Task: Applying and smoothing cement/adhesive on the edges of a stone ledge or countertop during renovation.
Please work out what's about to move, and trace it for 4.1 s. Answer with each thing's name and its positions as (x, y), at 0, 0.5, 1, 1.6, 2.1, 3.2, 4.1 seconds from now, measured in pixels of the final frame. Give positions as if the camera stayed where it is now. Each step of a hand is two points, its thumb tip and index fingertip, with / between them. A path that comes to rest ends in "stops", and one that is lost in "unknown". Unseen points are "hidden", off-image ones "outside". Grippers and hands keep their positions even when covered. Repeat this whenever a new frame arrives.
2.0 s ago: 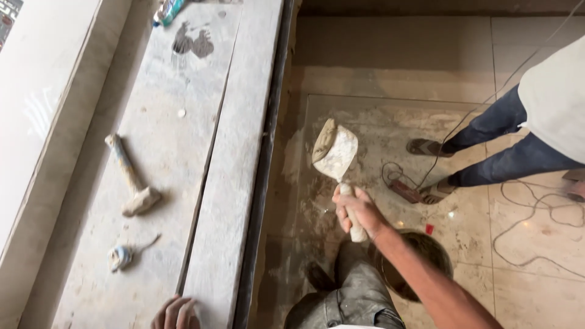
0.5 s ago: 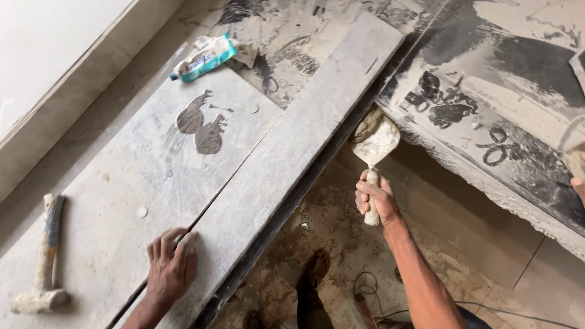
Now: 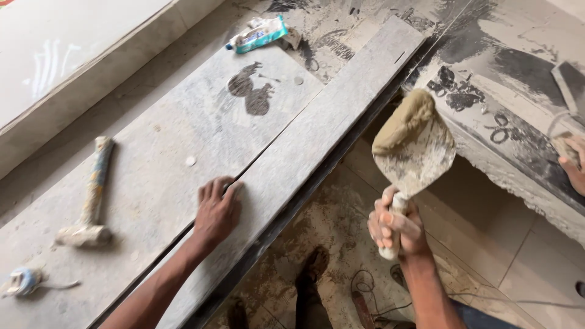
metal trowel with cement-covered handle: (409, 172) outside outside outside outside outside outside
left hand: (237, 199)/(240, 184) (111, 318)/(110, 292) outside outside outside outside outside
right hand: (386, 215)/(384, 204) outside outside outside outside outside outside

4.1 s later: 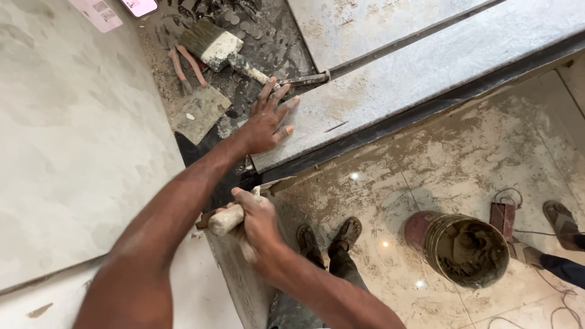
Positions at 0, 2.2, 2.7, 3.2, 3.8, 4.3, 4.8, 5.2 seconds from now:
metal trowel with cement-covered handle: (236, 212) (456, 250) (419, 194) (283, 181) (247, 170) (227, 190) (211, 187) (214, 196)
right hand: (237, 193)/(236, 198) (464, 273)/(464, 277) (448, 214)/(447, 197) (294, 174)/(293, 167) (255, 161)/(275, 154) (230, 178)/(245, 170) (211, 177)/(232, 165) (215, 183)/(232, 172)

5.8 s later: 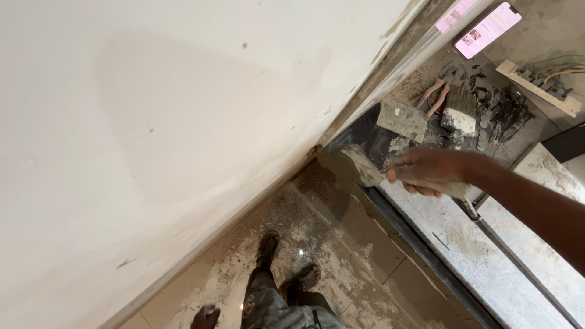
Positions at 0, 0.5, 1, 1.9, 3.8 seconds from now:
metal trowel with cement-covered handle: (370, 174) (360, 179) (369, 209) (384, 214) outside
left hand: (221, 304)/(216, 302) (230, 279)/(227, 274) (227, 294)/(221, 293) (236, 289)/(232, 286) (318, 219)/(322, 217)
right hand: (392, 172)/(402, 187) (379, 184)/(390, 194) (394, 225)/(392, 223) (409, 216)/(415, 221) outside

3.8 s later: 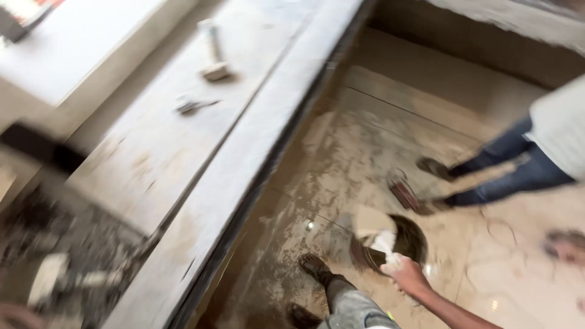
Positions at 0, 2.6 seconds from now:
metal trowel with cement-covered handle: (382, 241) (376, 252)
left hand: (233, 318)/(231, 313) (227, 142)/(224, 119)

